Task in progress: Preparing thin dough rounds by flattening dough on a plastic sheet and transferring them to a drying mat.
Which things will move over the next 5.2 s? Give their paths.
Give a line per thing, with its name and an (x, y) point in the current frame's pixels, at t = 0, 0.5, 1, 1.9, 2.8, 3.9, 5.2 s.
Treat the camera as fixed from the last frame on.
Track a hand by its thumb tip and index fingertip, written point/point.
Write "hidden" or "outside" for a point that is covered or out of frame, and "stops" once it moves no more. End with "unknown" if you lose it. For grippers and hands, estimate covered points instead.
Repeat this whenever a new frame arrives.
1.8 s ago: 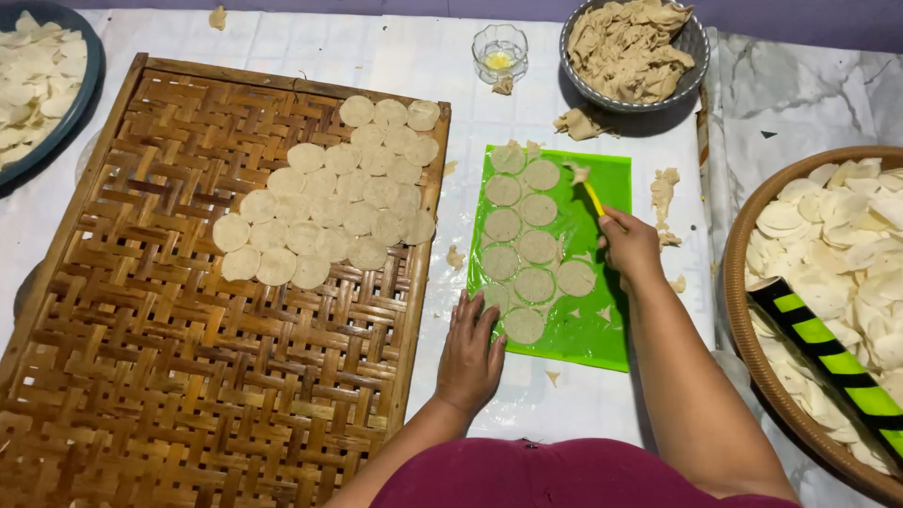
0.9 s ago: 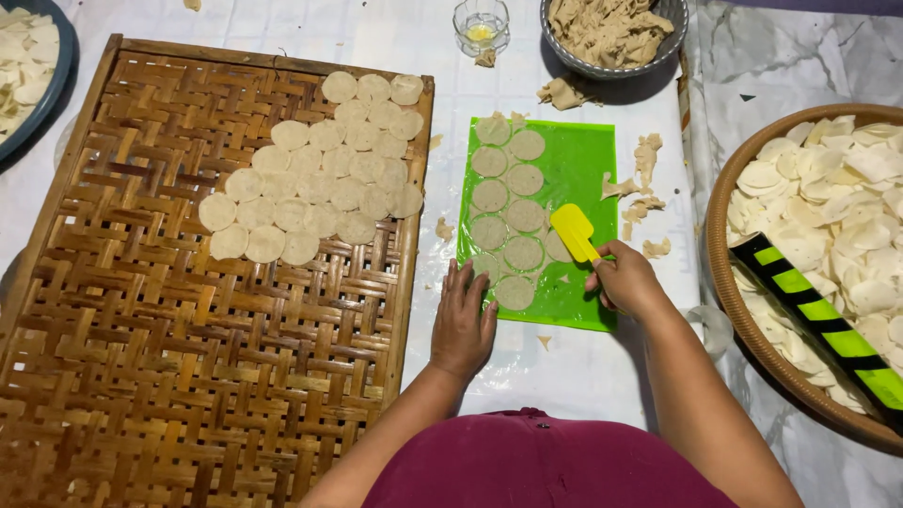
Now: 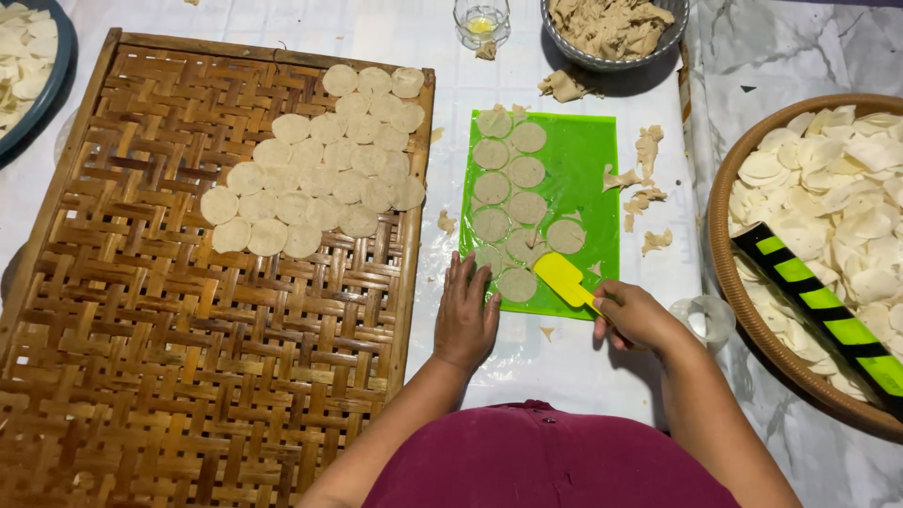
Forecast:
yellow spatula: (566, 281) (598, 229) (505, 230) (609, 184) (573, 185) (601, 210) (623, 292)
right hand: (602, 304)/(594, 305) (610, 271)/(611, 259) (537, 258)/(530, 241) (617, 222)/(628, 211) (582, 213)/(589, 205) (622, 250)/(612, 229) (630, 352)/(628, 316)

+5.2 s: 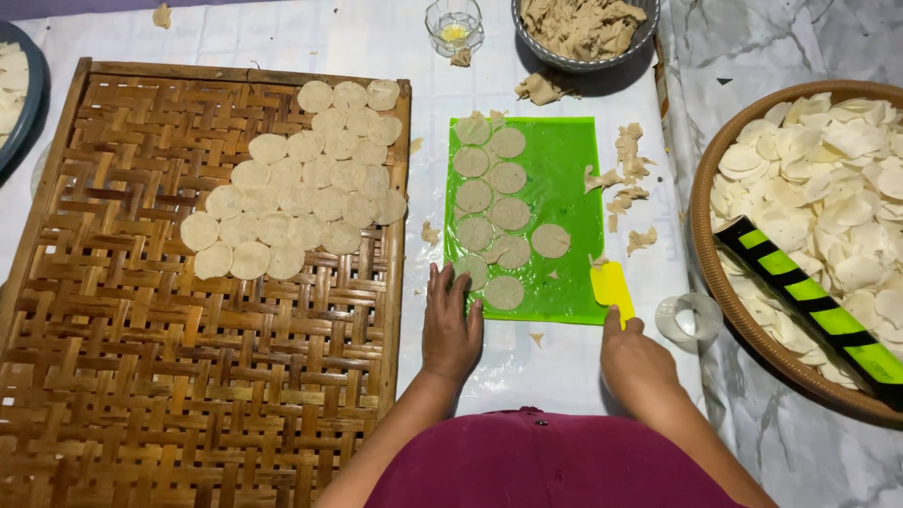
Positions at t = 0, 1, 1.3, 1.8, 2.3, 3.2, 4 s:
yellow spatula: (612, 289) (594, 282) (582, 267) (563, 256) (522, 289) (533, 282) (559, 230)
thin dough round: (550, 241) (550, 241) (550, 241) (535, 241) (483, 279) (333, 260) (318, 259)
left hand: (480, 301)/(468, 275) (478, 301)/(468, 275) (479, 301)/(468, 274) (456, 285)/(458, 265) (468, 273)/(472, 268) (317, 258)/(320, 252) (303, 255)/(287, 239)
right hand: (622, 349)/(619, 313) (627, 324)/(616, 297) (616, 300)/(600, 280) (597, 291)/(584, 272) (569, 319)/(548, 293) (577, 313)/(564, 292) (593, 253)/(578, 246)

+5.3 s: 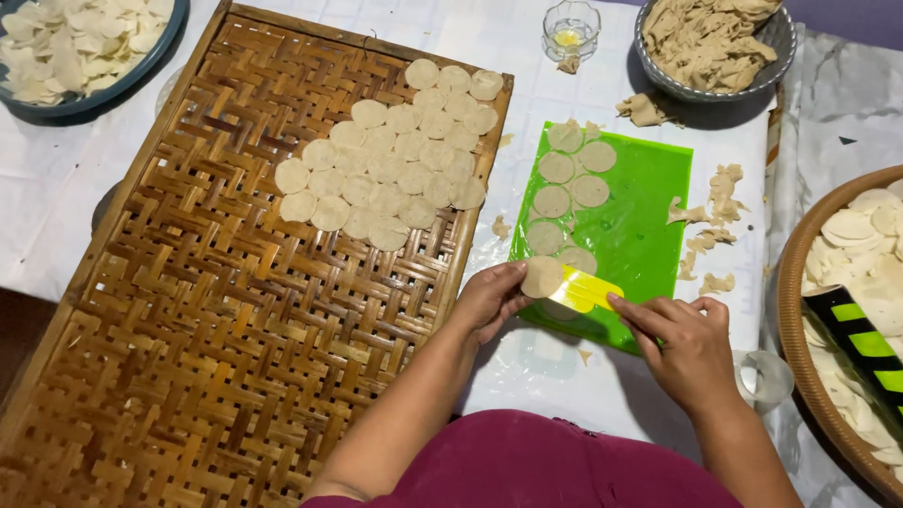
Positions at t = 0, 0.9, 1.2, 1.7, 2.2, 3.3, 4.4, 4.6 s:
yellow spatula: (586, 292) (576, 295) (622, 260) (628, 221) (615, 214) (581, 283) (593, 286) (621, 257)
thin dough round: (542, 277) (360, 254) (354, 255) stops
thin dough round: (590, 190) (590, 190) (590, 190) (590, 190) (585, 191) (533, 267) (317, 239) (318, 240)
left hand: (517, 266)/(527, 267) (347, 251)/(348, 243) (342, 250)/(326, 233) (358, 262)/(344, 238) (419, 261)/(409, 237) (525, 261)/(527, 257) (302, 239)/(298, 232) (312, 237)/(282, 224)
right hand: (626, 321)/(609, 303) (612, 328)/(608, 309) (655, 295)/(654, 278) (663, 243)/(640, 240) (640, 245)/(637, 232) (625, 317)/(615, 295) (631, 321)/(626, 305) (657, 292)/(653, 276)

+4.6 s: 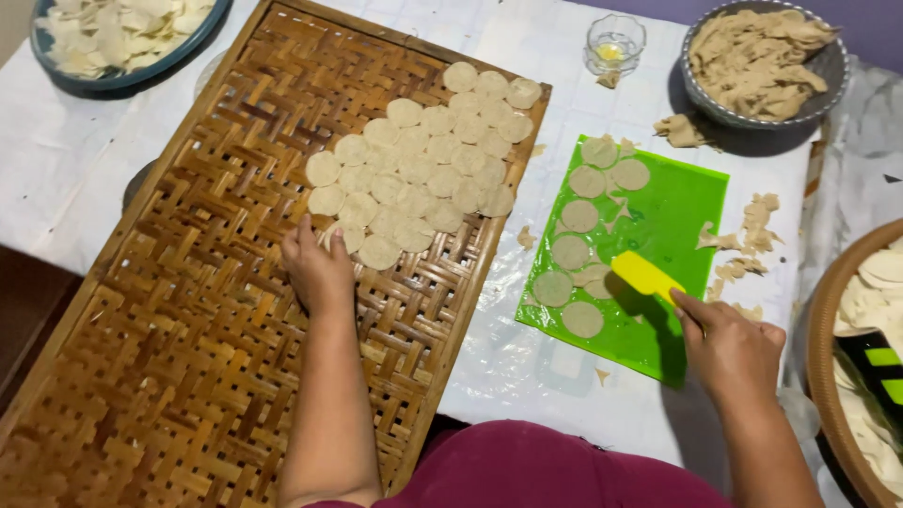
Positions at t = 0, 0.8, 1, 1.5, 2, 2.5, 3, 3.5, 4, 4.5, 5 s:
yellow spatula: (648, 278) (651, 196) (648, 188) (658, 181) (564, 285) (571, 287) (593, 306) (680, 286) (627, 296) (615, 269) (653, 250)
thin dough round: (629, 174) (625, 172) (623, 169) (635, 156) (523, 279) (487, 245) (477, 229) stops
left hand: (337, 234)/(308, 219) (497, 302)/(498, 276) (494, 300)/(495, 277) (488, 285)/(490, 263) (509, 270)/(512, 267) (487, 245)/(485, 234) (466, 224)/(468, 218) (466, 220)/(460, 204) (535, 307)/(539, 290) (539, 316)/(547, 304) (539, 316)/(548, 304)
right hand: (684, 316)/(680, 300) (688, 216)/(670, 218) (670, 213)/(660, 205) (684, 218)/(684, 202) (610, 308)/(593, 294) (613, 319)/(596, 305) (635, 343)/(621, 319) (715, 333)/(711, 314) (662, 332)/(653, 319) (645, 306)/(640, 288) (677, 285)/(674, 272)

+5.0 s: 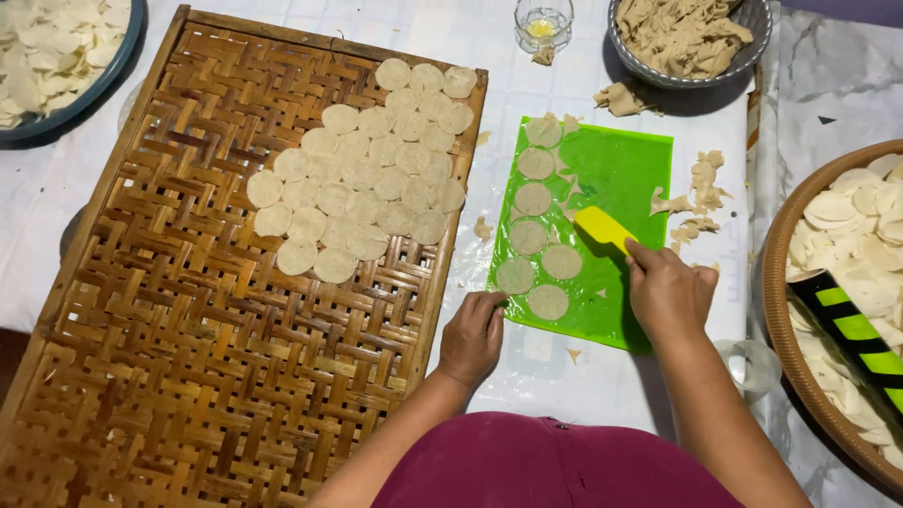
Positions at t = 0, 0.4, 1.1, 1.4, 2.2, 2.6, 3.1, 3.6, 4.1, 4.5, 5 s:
yellow spatula: (605, 230) (579, 241) (583, 173) (581, 158) (649, 236) (608, 259) (608, 290) (581, 293) (563, 312) (574, 303) (579, 303)
thin dough round: (562, 261) (562, 261) (562, 261) (562, 261) (562, 261) (562, 261) (562, 261) (550, 273) (519, 295) (455, 284) (410, 262)
ragged dough scrap: (570, 188) (570, 188) (568, 155) (582, 136) (638, 163) stops
left hand: (499, 312)/(507, 299) (497, 311)/(505, 299) (498, 309)/(507, 299) (495, 308)/(502, 294) (494, 307)/(502, 297) (492, 311)/(501, 301) (491, 315)/(499, 304) (474, 290)/(486, 283) (501, 292)/(503, 287) (444, 284)/(443, 274) (398, 255)/(397, 249)
right hand: (632, 263)/(629, 250) (609, 266)/(601, 257) (604, 202)/(594, 189) (599, 189)/(595, 176) (662, 276)/(663, 267) (639, 297)/(630, 281) (643, 323)/(627, 310) (618, 330)/(605, 315) (608, 346)/(592, 324) (614, 339)/(607, 320) (619, 343)/(612, 324)

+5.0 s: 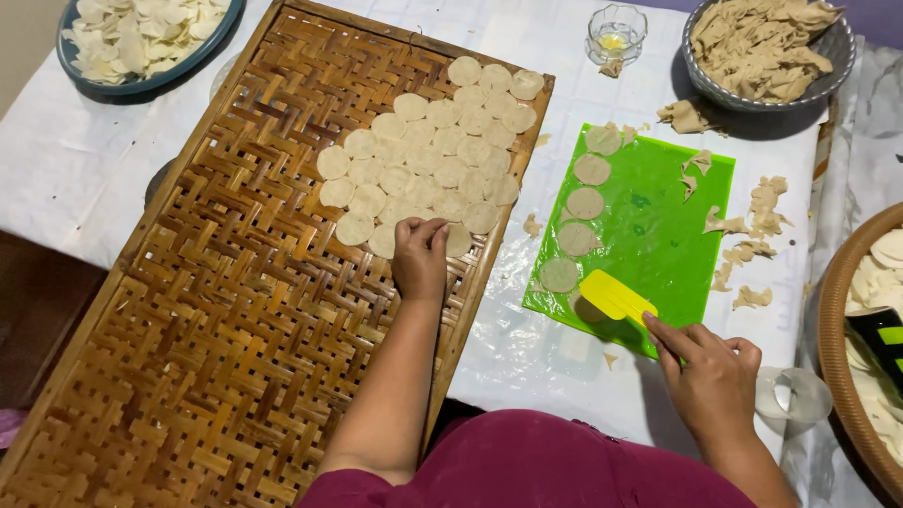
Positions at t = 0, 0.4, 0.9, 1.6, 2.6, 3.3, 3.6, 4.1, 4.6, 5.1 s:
yellow spatula: (618, 299) (660, 309) (631, 323) (615, 306) (619, 317) (621, 313) (618, 314) (596, 292) (616, 293) (635, 298)
thin dough round: (590, 309) (590, 309) (590, 309) (575, 289) (489, 252) (480, 249) (481, 249) (481, 249) (481, 249) hidden
thin dough round: (559, 275) (559, 275) (559, 275) (559, 275) (559, 275) (559, 275) (559, 275) (560, 270) (562, 266) (509, 253)
left hand: (444, 232)/(444, 226) (432, 221)/(425, 200) (483, 248)/(481, 225) (539, 282)/(557, 284) (481, 251)/(481, 242) (467, 245)/(464, 235) (467, 244)/(459, 221) (553, 308)/(547, 275) (553, 272)/(549, 268) (504, 245)/(505, 238)
right hand: (655, 343)/(650, 324) (694, 350)/(690, 331) (668, 359)/(662, 346) (652, 347)/(645, 327) (656, 354)/(653, 337) (659, 351)/(655, 335) (654, 348)/(649, 330) (631, 322)/(614, 311) (649, 324)/(643, 314) (670, 333)/(670, 321)

